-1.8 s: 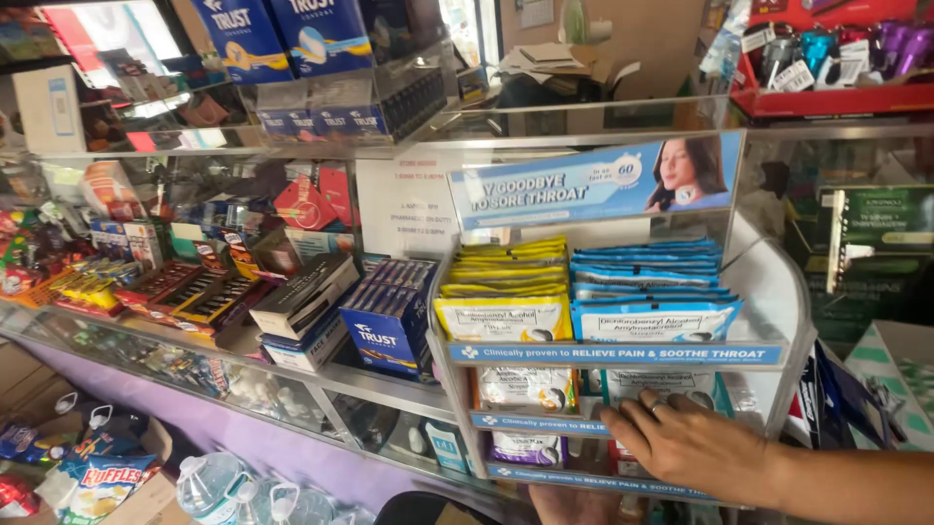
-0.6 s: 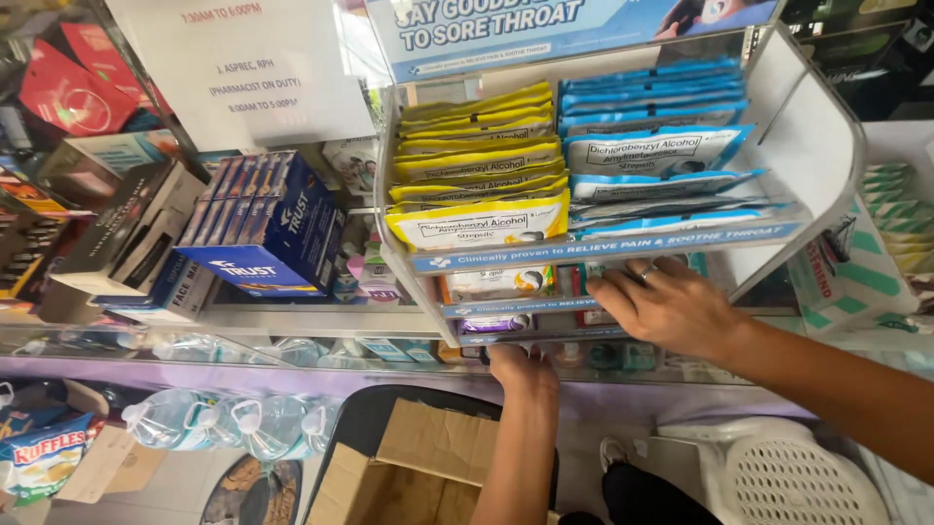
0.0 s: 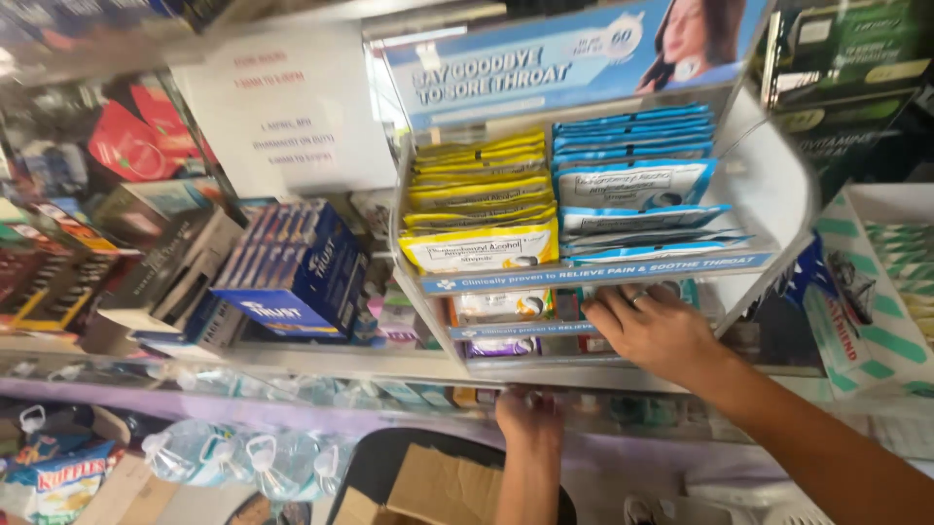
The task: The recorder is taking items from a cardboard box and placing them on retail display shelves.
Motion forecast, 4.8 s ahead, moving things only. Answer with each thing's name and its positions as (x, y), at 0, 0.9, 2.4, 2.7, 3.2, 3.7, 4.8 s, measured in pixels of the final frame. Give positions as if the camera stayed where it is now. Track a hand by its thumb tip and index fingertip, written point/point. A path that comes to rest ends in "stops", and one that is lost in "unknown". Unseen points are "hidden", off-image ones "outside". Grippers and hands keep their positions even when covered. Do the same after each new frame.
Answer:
tiered lozenge display rack: (584, 207) (513, 214) stops
bunch of blue lozenge packets: (652, 242) (664, 210) outside outside outside outside outside
bunch of blue lozenge packets: (638, 190) (638, 190) hidden hidden hidden hidden (599, 202)
left hand: (517, 383)/(520, 377) (615, 200)/(613, 167) outside outside outside outside/(355, 523) (589, 231)/(571, 157)
right hand: (607, 314)/(603, 304) (686, 205)/(688, 154) outside outside outside outside/(350, 511) (615, 237)/(601, 157)

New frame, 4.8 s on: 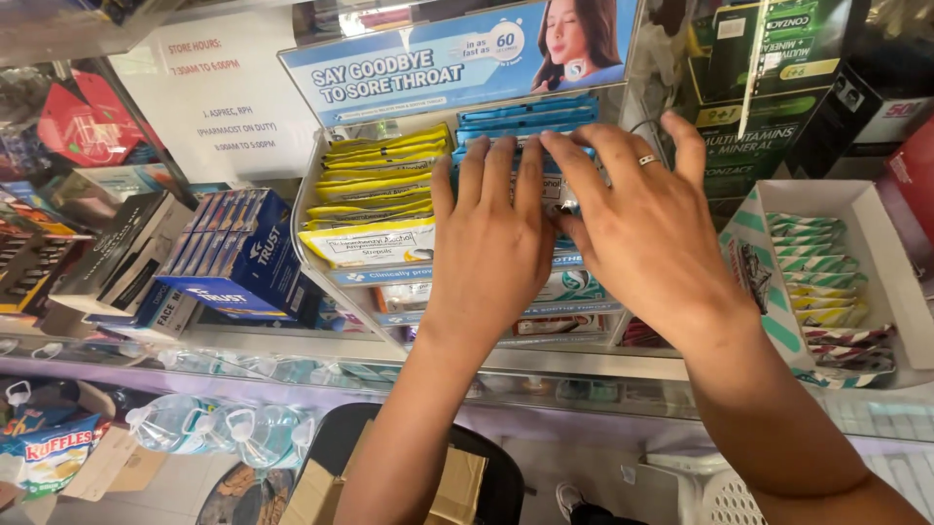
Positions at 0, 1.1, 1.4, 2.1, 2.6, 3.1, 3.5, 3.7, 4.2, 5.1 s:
bunch of blue lozenge packets: (552, 182) (408, 419) outside outside outside hidden hidden hidden hidden hidden
bunch of blue lozenge packets: (528, 131) (528, 131) (528, 131) (528, 131) (528, 131) (528, 131) (528, 131) (559, 129) (564, 136) (574, 153)
left hand: (544, 212)/(525, 137) (374, 442)/(328, 425) outside outside outside (384, 459)/(363, 431) (546, 238)/(545, 184) (572, 164)/(548, 101) (574, 166)/(553, 109) (559, 159)/(560, 139)
right hand: (571, 219)/(553, 137) (450, 405)/(425, 389) outside/(318, 517) outside outside (387, 449)/(360, 428) (573, 211)/(568, 171) (589, 171)/(584, 110) (594, 168)/(595, 109) (592, 159)/(589, 126)

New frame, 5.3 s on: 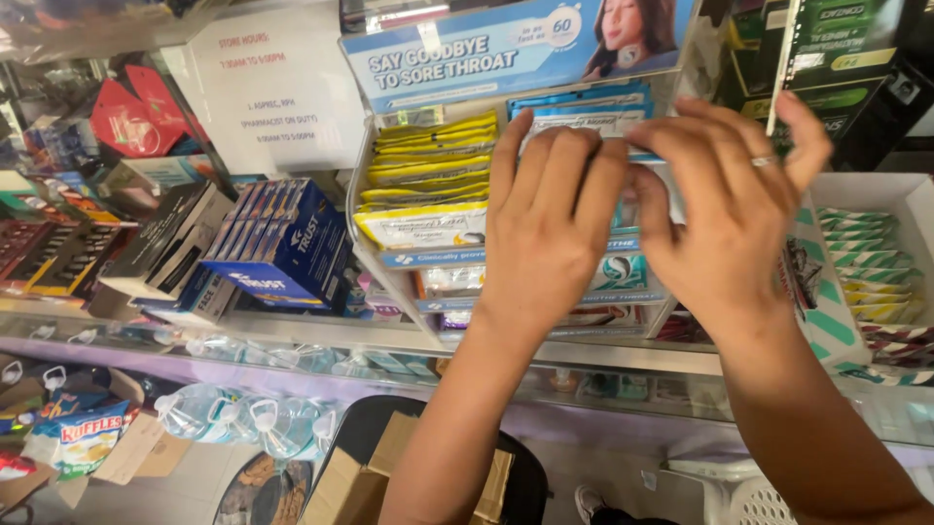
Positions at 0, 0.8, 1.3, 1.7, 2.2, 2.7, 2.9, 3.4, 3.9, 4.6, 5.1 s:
bunch of blue lozenge packets: (620, 163) outside outside outside outside outside stops
blue lozenge packet: hidden hidden hidden hidden hidden hidden hidden (528, 185) (590, 172) (655, 278) (622, 327)
few blue lozenge packets: (581, 109) (581, 109) (581, 109) (581, 109) (581, 109) (581, 109) (581, 109) (581, 109) (581, 109) (581, 109) (581, 156)
left hand: (609, 187)/(615, 149) outside outside outside outside outside (352, 516)/(353, 486) (534, 376)/(533, 360) (603, 214)/(592, 138) (579, 264)/(578, 258) (554, 311)/(560, 304)
right hand: (646, 165)/(641, 144) (263, 518)/(223, 513) outside outside outside outside (363, 516)/(344, 479) (542, 322)/(527, 306) (623, 190)/(620, 150) (623, 158)/(641, 129) (604, 220)/(612, 195)

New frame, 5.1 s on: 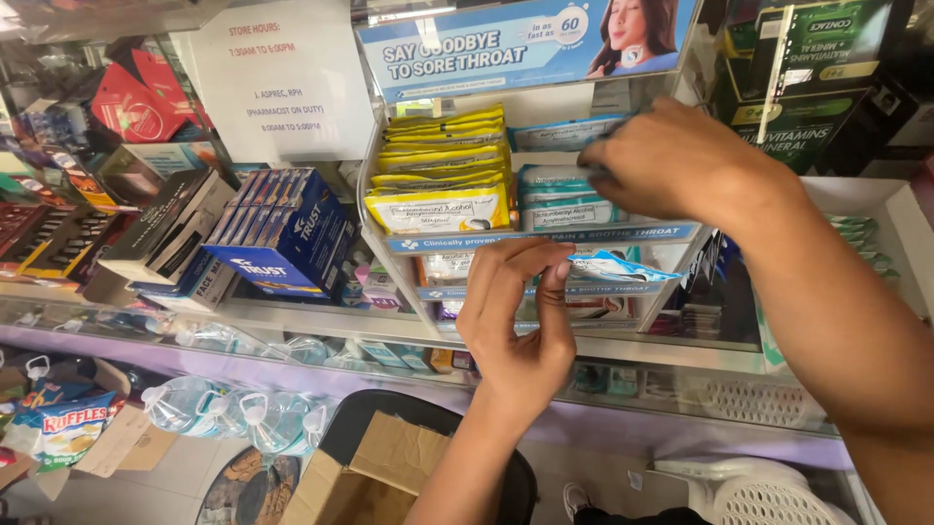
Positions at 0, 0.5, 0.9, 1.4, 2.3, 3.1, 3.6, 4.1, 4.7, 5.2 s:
blue lozenge packet: (613, 268) (572, 321) (478, 446) outside outside outside outside hidden hidden hidden
few blue lozenge packets: (576, 136) (567, 148) (591, 237) outside outside outside outside outside hidden hidden
left hand: (553, 259)/(558, 250) (522, 315)/(529, 303) (442, 438)/(441, 428) outside outside outside outside outside/(360, 523) (434, 394)/(420, 355) (413, 305)/(401, 272)
right hand: (597, 192)/(605, 170) (602, 157)/(610, 135) (658, 261)/(654, 232) (362, 508)/(366, 497) outside outside outside outside (466, 392)/(458, 383) (485, 342)/(476, 322)

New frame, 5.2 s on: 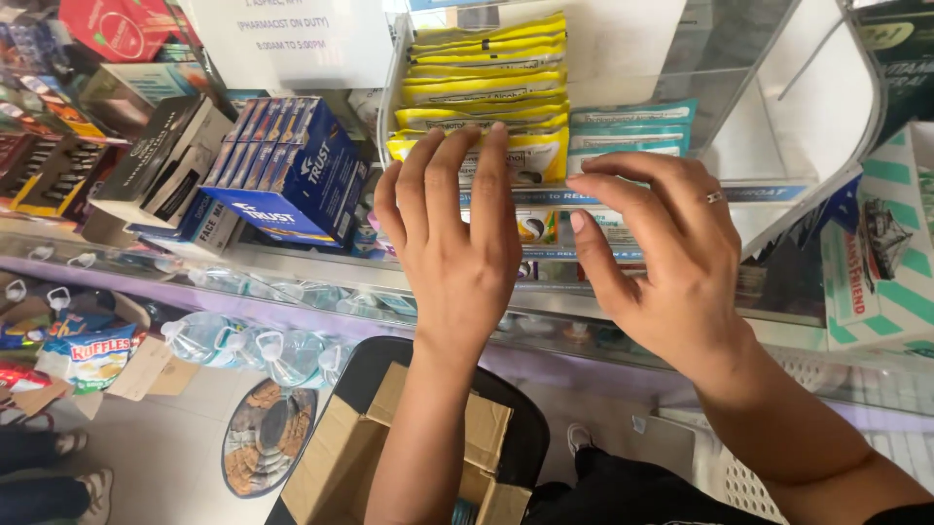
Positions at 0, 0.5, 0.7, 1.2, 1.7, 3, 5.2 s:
yellow lozenge packet: (482, 157) (490, 173) (497, 185) (435, 282) (376, 392) (400, 509) hidden
yellow lozenge packet: (482, 128) (482, 128) (482, 128) (477, 168) (354, 369) (396, 496) hidden
bunch of yellow lozenge packets: (485, 95) (485, 95) (485, 95) (485, 95) hidden hidden (334, 423)
left hand: (494, 174)/(490, 123) (483, 178)/(481, 158) (453, 206)/(452, 205) (410, 304)/(399, 291) (365, 410)/(351, 398) (383, 513)/(383, 507) (320, 444)/(315, 424)
right hand: (582, 214)/(581, 185) (547, 206)/(580, 135) (569, 170)/(561, 126) (529, 180)/(517, 166) (386, 339)/(387, 341) (406, 499)/(396, 487) unknown

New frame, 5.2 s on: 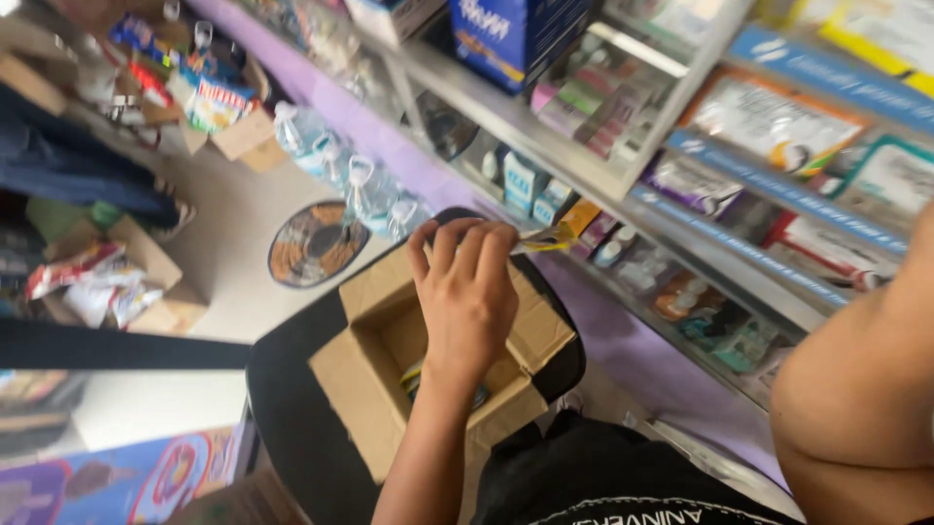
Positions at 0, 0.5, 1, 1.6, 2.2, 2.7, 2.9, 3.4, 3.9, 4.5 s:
bunch of yellow lozenge packets: (533, 241) (414, 344) (425, 362) (449, 369) (399, 365) hidden hidden hidden hidden hidden
yellow lozenge packet: hidden (408, 318) (428, 355) (443, 361) (390, 339) hidden hidden hidden hidden hidden
yellow lozenge packet: hidden hidden hidden hidden hidden (869, 80) (869, 80) (898, 101) (908, 97) (909, 86)
left hand: (497, 254)/(511, 233) (407, 355)/(409, 347) (419, 376)/(419, 371) (467, 399)/(446, 362) (492, 364)/(447, 288) (731, 257)/(789, 78) (870, 93)/outside (896, 63)/outside (900, 80)/outside (902, 69)/outside

